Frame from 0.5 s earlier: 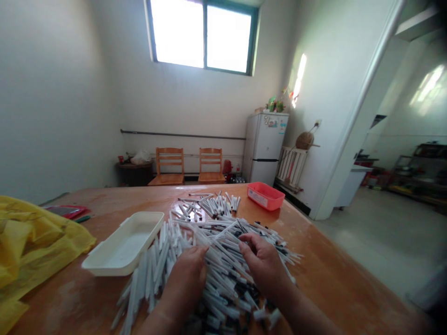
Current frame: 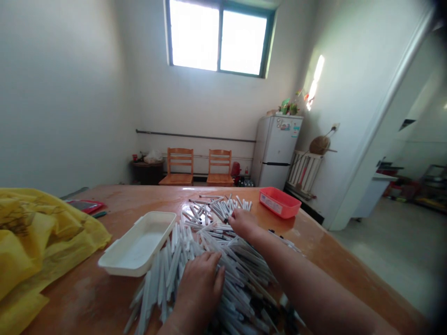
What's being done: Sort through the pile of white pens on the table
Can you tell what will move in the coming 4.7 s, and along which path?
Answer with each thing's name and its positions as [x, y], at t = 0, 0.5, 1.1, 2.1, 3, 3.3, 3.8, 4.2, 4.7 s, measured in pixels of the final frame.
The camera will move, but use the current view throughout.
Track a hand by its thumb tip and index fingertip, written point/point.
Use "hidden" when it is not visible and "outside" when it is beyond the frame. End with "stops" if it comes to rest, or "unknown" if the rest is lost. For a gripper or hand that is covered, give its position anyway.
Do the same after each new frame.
white pen: hidden hidden [220, 267] [195, 252] [230, 257] [229, 257] [227, 258] stops
left hand: [222, 267]/[227, 255] [218, 257]/[222, 248] [203, 241]/[207, 235] [197, 239]/[197, 241] [224, 249]/[224, 250] [223, 249]/[222, 250] [221, 249]/[218, 250] stops
right hand: [232, 218]/[234, 220] [225, 218]/[229, 221] [240, 278]/[238, 297] [238, 303]/[241, 308] [258, 257]/[248, 273] [253, 262]/[247, 283] [248, 266]/[248, 276] [248, 264]/[247, 278] [245, 274]/[249, 277]

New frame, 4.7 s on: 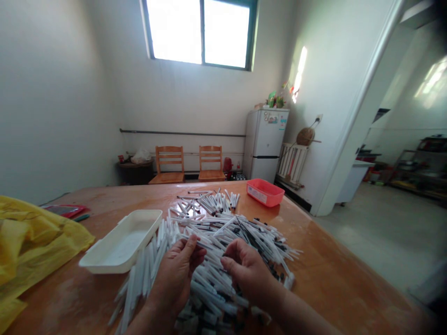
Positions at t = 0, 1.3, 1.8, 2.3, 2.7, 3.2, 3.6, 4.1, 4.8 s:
white pen: [205, 248] [223, 231] hidden hidden hidden hidden hidden hidden hidden
white pen: hidden hidden hidden hidden hidden [188, 230] [195, 245] [206, 245] [208, 245]
left hand: [198, 238]/[197, 240] [191, 256]/[200, 250] [193, 255]/[202, 252] [194, 255]/[203, 251] [193, 251]/[201, 247] [189, 239]/[191, 232] [180, 230]/[186, 226] [193, 235]/[195, 239] [190, 234]/[191, 250]
right hand: [223, 258]/[227, 261] [234, 233]/[233, 237] [211, 211]/[214, 208] unknown

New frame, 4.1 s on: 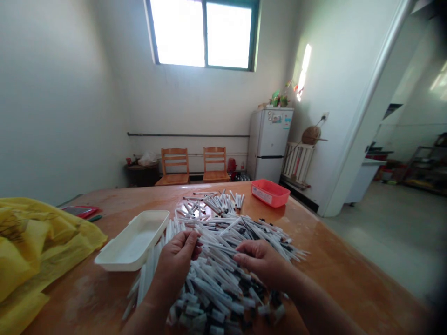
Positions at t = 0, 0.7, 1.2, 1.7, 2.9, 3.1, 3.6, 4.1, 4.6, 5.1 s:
white pen: [213, 245] [215, 244] [220, 246] [233, 248] [208, 239] [209, 244] stops
left hand: [200, 234]/[202, 239] [198, 234]/[198, 249] [205, 240]/[205, 236] [223, 257]/[226, 255] [211, 242]/[214, 238] [210, 240]/[210, 237] [210, 241]/[208, 238] stops
right hand: [236, 259]/[238, 265] [240, 255]/[241, 258] [240, 257]/[239, 257] [244, 235]/[246, 252] [240, 241]/[239, 248] [230, 251]/[229, 267] [224, 263]/[228, 267] [227, 257]/[231, 263] [227, 260]/[229, 269] [226, 265]/[231, 267]

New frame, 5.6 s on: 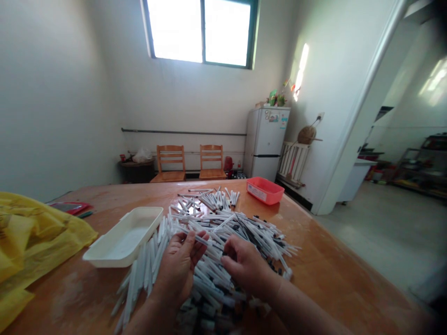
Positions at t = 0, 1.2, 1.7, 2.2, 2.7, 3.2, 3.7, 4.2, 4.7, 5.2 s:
white pen: [200, 239] [224, 221] hidden hidden hidden hidden hidden hidden hidden hidden
white pen: hidden hidden hidden hidden [194, 240] [200, 243] [189, 239] [218, 239] [220, 243] [221, 243]
left hand: [196, 234]/[193, 235] [191, 251]/[202, 244] [192, 250]/[201, 246] [192, 247]/[200, 243] [191, 229]/[196, 226] [195, 230]/[196, 234] [184, 225]/[186, 229] [211, 246]/[218, 231] [214, 249]/[221, 240] [213, 249]/[220, 238]
right hand: [228, 260]/[228, 258] [237, 221]/[236, 225] [216, 201]/[221, 199] unknown

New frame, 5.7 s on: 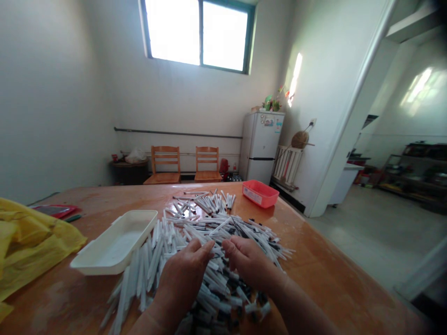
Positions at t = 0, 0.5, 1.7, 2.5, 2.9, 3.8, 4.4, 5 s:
left hand: [208, 255]/[214, 244] [208, 255]/[214, 245] [201, 249]/[205, 225] [176, 230]/[172, 228] [194, 249]/[198, 237] [200, 256]/[204, 256] [200, 256]/[205, 255] [191, 236]/[199, 233]
right hand: [225, 246]/[228, 259] [224, 250]/[227, 255] [222, 259]/[223, 260] [227, 248]/[224, 246] [222, 250]/[219, 244] [212, 207]/[215, 205] unknown

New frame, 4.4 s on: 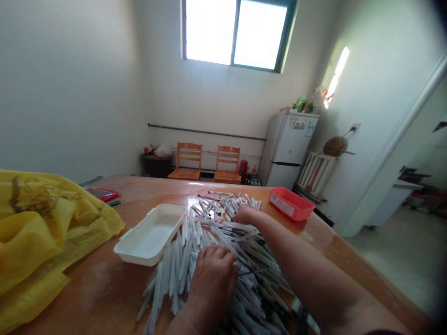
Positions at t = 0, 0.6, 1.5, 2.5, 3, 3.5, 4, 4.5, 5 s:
white pen: hidden [241, 263] [219, 238] [259, 263] [259, 265] [258, 263] [258, 265] [255, 265] hidden
left hand: [237, 267]/[240, 265] [234, 245]/[239, 242] [228, 241]/[227, 237] [247, 269]/[253, 260] [247, 270]/[252, 263] [245, 270]/[252, 263] [244, 270]/[251, 263] [242, 270]/[250, 261] [244, 258]/[249, 231]

